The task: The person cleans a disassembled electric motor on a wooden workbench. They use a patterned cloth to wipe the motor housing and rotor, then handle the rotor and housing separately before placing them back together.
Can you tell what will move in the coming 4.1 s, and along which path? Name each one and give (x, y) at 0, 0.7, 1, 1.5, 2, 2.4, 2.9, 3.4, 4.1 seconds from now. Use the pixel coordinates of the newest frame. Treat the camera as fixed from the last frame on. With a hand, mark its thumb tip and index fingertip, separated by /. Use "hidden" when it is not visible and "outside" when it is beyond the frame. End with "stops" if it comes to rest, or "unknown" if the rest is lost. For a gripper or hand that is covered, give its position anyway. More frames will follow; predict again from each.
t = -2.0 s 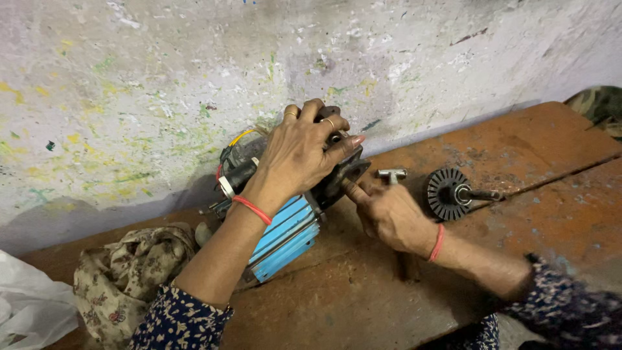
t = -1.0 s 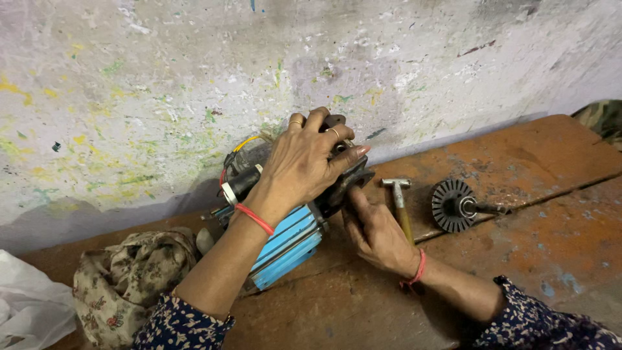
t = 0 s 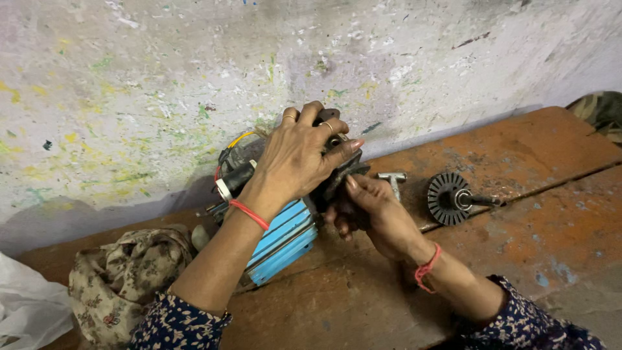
brown sandpaper piece: (352, 204) (350, 189) (352, 183) (349, 192) (403, 182) (365, 208) (359, 206) (359, 210) (354, 208)
left hand: (360, 150)/(341, 130) (361, 148)/(343, 128) (361, 151)/(342, 130) (360, 150)/(343, 131) (363, 140)/(346, 113) (352, 202)/(340, 183) (348, 203)/(343, 203) (350, 209)/(342, 210) (356, 220)/(331, 188)
right hand: (351, 184)/(335, 199) (340, 207)/(337, 197) (371, 219)/(353, 178) (358, 209)/(340, 182) (407, 187)/(392, 180) (382, 200)/(360, 204) (365, 220)/(360, 200) (367, 218)/(362, 213) (354, 208)/(358, 203)

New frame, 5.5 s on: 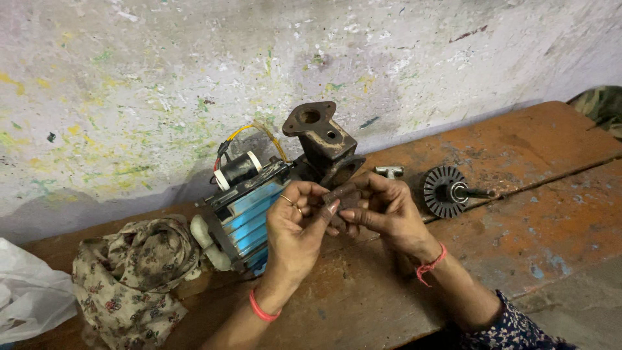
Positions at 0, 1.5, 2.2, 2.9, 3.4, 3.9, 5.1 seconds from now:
brown sandpaper piece: (343, 200) (342, 202) (345, 174) stops
left hand: (336, 203)/(328, 191) (335, 211)/(322, 183) (349, 115)/(327, 91) (345, 117)/(331, 105) (342, 115)/(329, 103) (331, 115)/(323, 101) (303, 102)/(306, 92)
right hand: (347, 214)/(342, 193) (371, 200)/(356, 180) (358, 198)/(339, 171) (367, 206)/(343, 176) (361, 200)/(334, 174) stops

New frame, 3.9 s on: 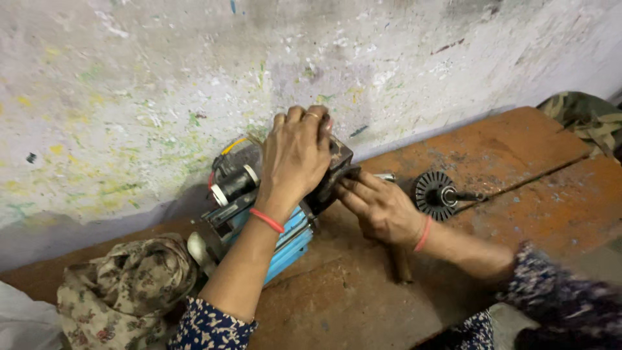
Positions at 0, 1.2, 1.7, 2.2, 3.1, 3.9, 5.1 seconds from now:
brown sandpaper piece: (342, 181) (339, 179) (360, 187) (346, 186) stops
left hand: (324, 124)/(316, 111) (296, 113)/(299, 102) (313, 117)/(305, 110) (314, 119)/(312, 116) (320, 120)/(315, 119) stops
right hand: (359, 208)/(336, 185) (357, 209)/(333, 185) (368, 192)/(363, 177) (358, 191)/(353, 180) (343, 192)/(342, 179) (343, 205)/(335, 187) (342, 195)/(337, 186)

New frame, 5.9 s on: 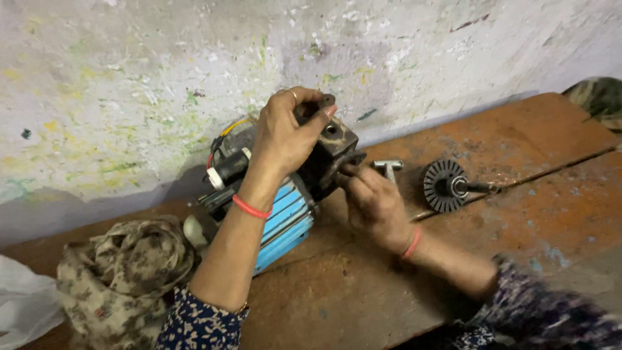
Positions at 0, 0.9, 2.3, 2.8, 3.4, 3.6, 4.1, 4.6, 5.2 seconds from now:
brown sandpaper piece: (347, 171) (348, 178) (349, 172) (351, 172) (343, 226) (342, 227) (353, 180) stops
right hand: (353, 189)/(337, 173) (349, 188)/(346, 178) (359, 196)/(341, 176) (359, 192)/(344, 179) (359, 236)/(346, 223) (353, 240)/(351, 225) (356, 189)/(357, 177) (348, 202)/(351, 173) (363, 174)/(369, 173)

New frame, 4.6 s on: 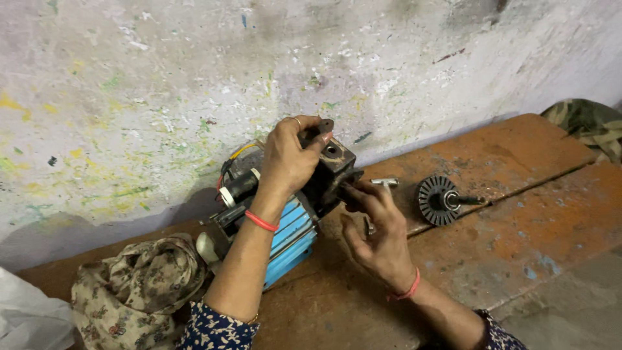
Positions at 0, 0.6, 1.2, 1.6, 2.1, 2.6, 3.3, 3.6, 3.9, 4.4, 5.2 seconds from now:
brown sandpaper piece: (350, 195) (349, 196) (352, 195) (351, 194) (348, 190) (354, 189) (346, 189) (350, 186) (347, 190) (350, 183) (343, 185)
right hand: (349, 214)/(350, 187) (361, 189)/(366, 187) (339, 200)/(345, 198) (344, 199)/(344, 195) (345, 198)/(340, 194) (344, 192)/(343, 188) (343, 198)/(340, 192) (342, 191)/(340, 190) (345, 198)/(343, 192) (356, 209)/(342, 187) (367, 218)/(338, 183)

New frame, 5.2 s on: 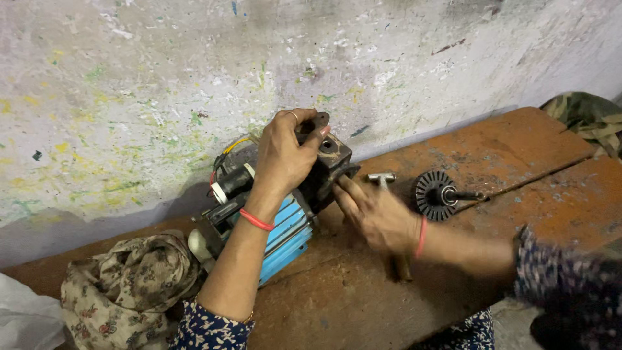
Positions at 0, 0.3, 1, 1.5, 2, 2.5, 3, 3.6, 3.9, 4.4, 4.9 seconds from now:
brown sandpaper piece: (341, 181) (343, 185) (341, 185) (358, 204) (363, 227) hidden hidden hidden hidden hidden hidden
floral patterned cloth: (126, 289) (126, 289) (126, 289) (133, 285) (156, 292) (300, 244) (292, 264) (302, 261) (314, 260) (319, 270) (320, 269)
left hand: (327, 131)/(313, 116) (327, 129)/(313, 117) (323, 130)/(310, 115) (165, 300)/(123, 266) (202, 296)/(182, 256) (354, 244)/(360, 201) (348, 267)/(338, 213) (338, 145)/(314, 109) stops
right hand: (366, 215)/(337, 179) (357, 209)/(338, 183) (351, 209)/(332, 186) (371, 205)/(369, 199) (337, 262)/(331, 228) (377, 187)/(385, 176) (346, 235)/(348, 187) (326, 195)/(343, 168) (367, 197)/(346, 175) (338, 194)/(332, 160) (333, 195)/(327, 177)

